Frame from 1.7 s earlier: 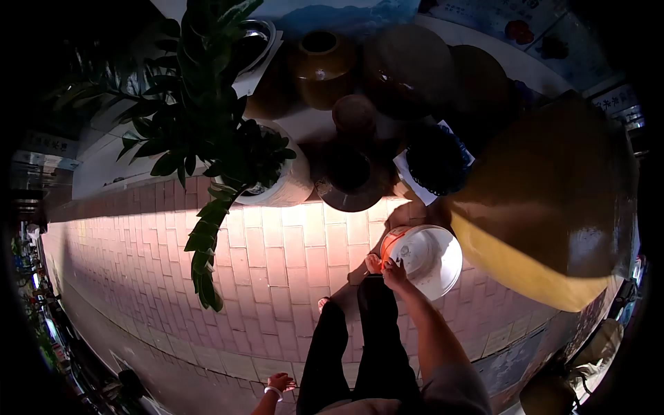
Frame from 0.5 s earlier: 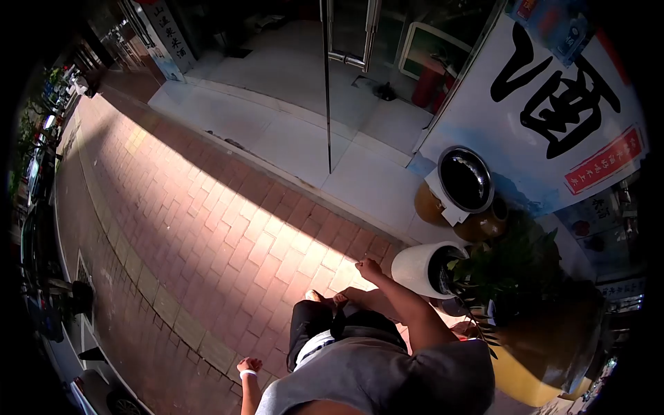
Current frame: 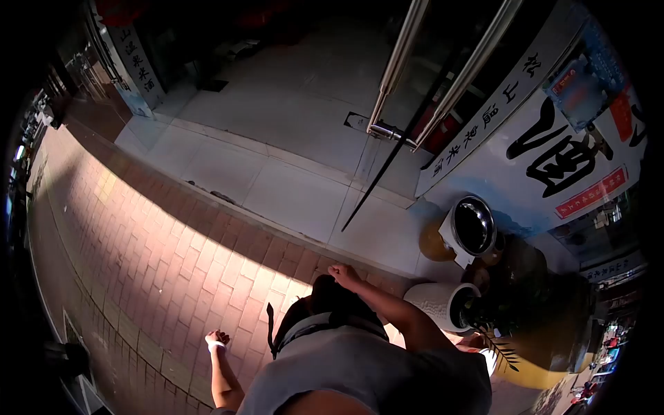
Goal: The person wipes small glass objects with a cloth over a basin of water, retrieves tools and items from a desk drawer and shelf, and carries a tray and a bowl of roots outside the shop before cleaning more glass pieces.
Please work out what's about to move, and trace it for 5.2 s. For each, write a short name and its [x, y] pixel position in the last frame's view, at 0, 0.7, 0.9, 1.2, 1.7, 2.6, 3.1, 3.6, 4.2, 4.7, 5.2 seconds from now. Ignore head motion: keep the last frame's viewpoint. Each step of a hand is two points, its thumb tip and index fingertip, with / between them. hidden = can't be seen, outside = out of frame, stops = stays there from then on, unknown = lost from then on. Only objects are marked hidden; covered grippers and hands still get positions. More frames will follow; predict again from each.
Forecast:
thin metal pick tool: hidden hidden hidden [328, 111] [329, 108] [343, 48] [357, 19] [366, 2] outside outside outside
left hand: [226, 306]/[228, 306] [217, 173]/[218, 176] [206, 205]/[205, 206] [190, 139]/[189, 140] [266, 57]/[264, 60] [266, 12]/[265, 14] outside outside outside outside outside
right hand: [332, 269]/[334, 272] [321, 143]/[323, 147] [317, 108]/[319, 111] [320, 116]/[319, 120] [322, 108]/[322, 116] [336, 48]/[332, 49] [353, 32]/[350, 32] [363, 1]/[362, 4] [370, 11]/[368, 11] outside outside

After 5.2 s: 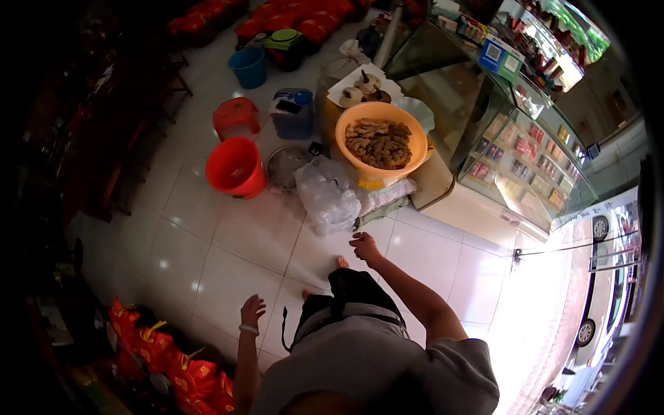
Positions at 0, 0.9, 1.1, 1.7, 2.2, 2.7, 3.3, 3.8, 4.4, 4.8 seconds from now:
orange basin of ginger roots: [381, 140] [383, 137] [383, 134] [453, 211] [477, 348] [484, 390] [539, 374] [578, 344] [575, 315] [562, 290]
thin metal pick tool: [350, 236] hidden hidden hidden hidden hidden hidden [568, 288] [565, 294] hidden
left hand: [259, 303]/[259, 300] [229, 244]/[241, 255] [226, 231]/[236, 243] [299, 194]/[296, 205] [383, 261]/[379, 262] [514, 260]/[513, 262] [542, 290]/[541, 289] [566, 294]/[566, 294] [563, 296]/[565, 295] [543, 288]/[543, 291]
right hand: [348, 244]/[351, 241] [393, 165]/[392, 167] [390, 165]/[391, 168] [437, 267]/[438, 262] [445, 369]/[445, 369] [455, 395]/[449, 395] [520, 382]/[515, 384] [562, 357]/[560, 359] [564, 327]/[562, 328] [553, 300]/[552, 301]

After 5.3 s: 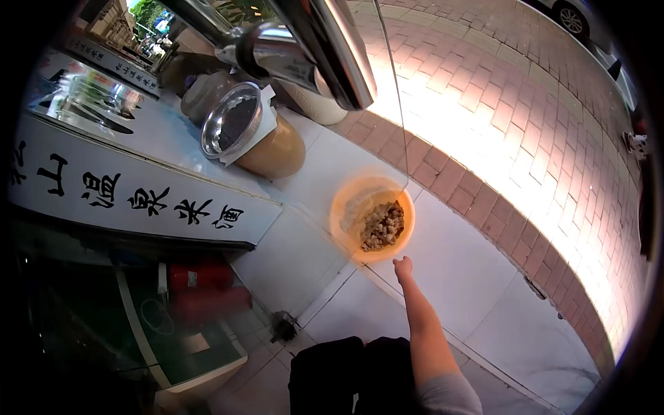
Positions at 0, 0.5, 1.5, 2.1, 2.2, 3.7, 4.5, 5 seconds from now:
left hand: [280, 393]/[282, 398] [232, 414]/outside unknown
right hand: [393, 261]/[401, 258] [349, 348]/[352, 347] unknown

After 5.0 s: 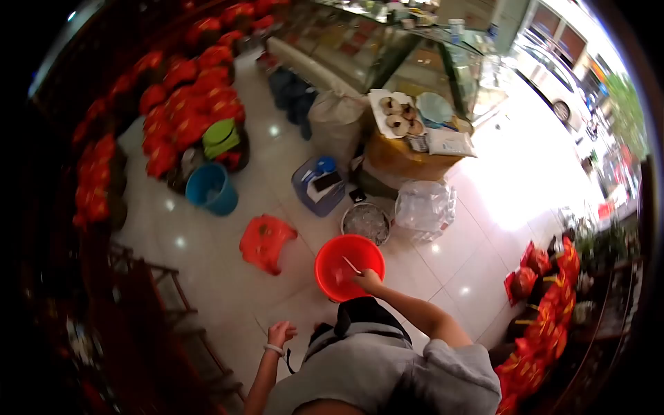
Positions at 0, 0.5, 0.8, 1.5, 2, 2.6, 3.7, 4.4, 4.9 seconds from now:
thin metal pick tool: [354, 267] [394, 289] [369, 276] [326, 280] [359, 293] [350, 291] [351, 277] [345, 278] [347, 272]
small white cloth: [340, 276] [340, 276] [340, 276] [340, 276] [340, 276] [339, 275] [354, 271] [344, 267] [338, 268]
left hand: [288, 320]/[292, 323] [285, 269]/[285, 272] [296, 233]/[296, 233] [324, 221]/[321, 222] [342, 268]/[342, 269] [335, 271]/[337, 272] [339, 269]/[347, 270] [345, 258]/[352, 260] [341, 259]/[347, 262]
right hand: [353, 280]/[357, 280] [390, 292]/[390, 296] [367, 275]/[366, 280] [328, 283]/[322, 283] [360, 288]/[357, 286] [344, 288]/[342, 291] [346, 269]/[342, 270] [342, 275]/[340, 280] [343, 268]/[343, 268]

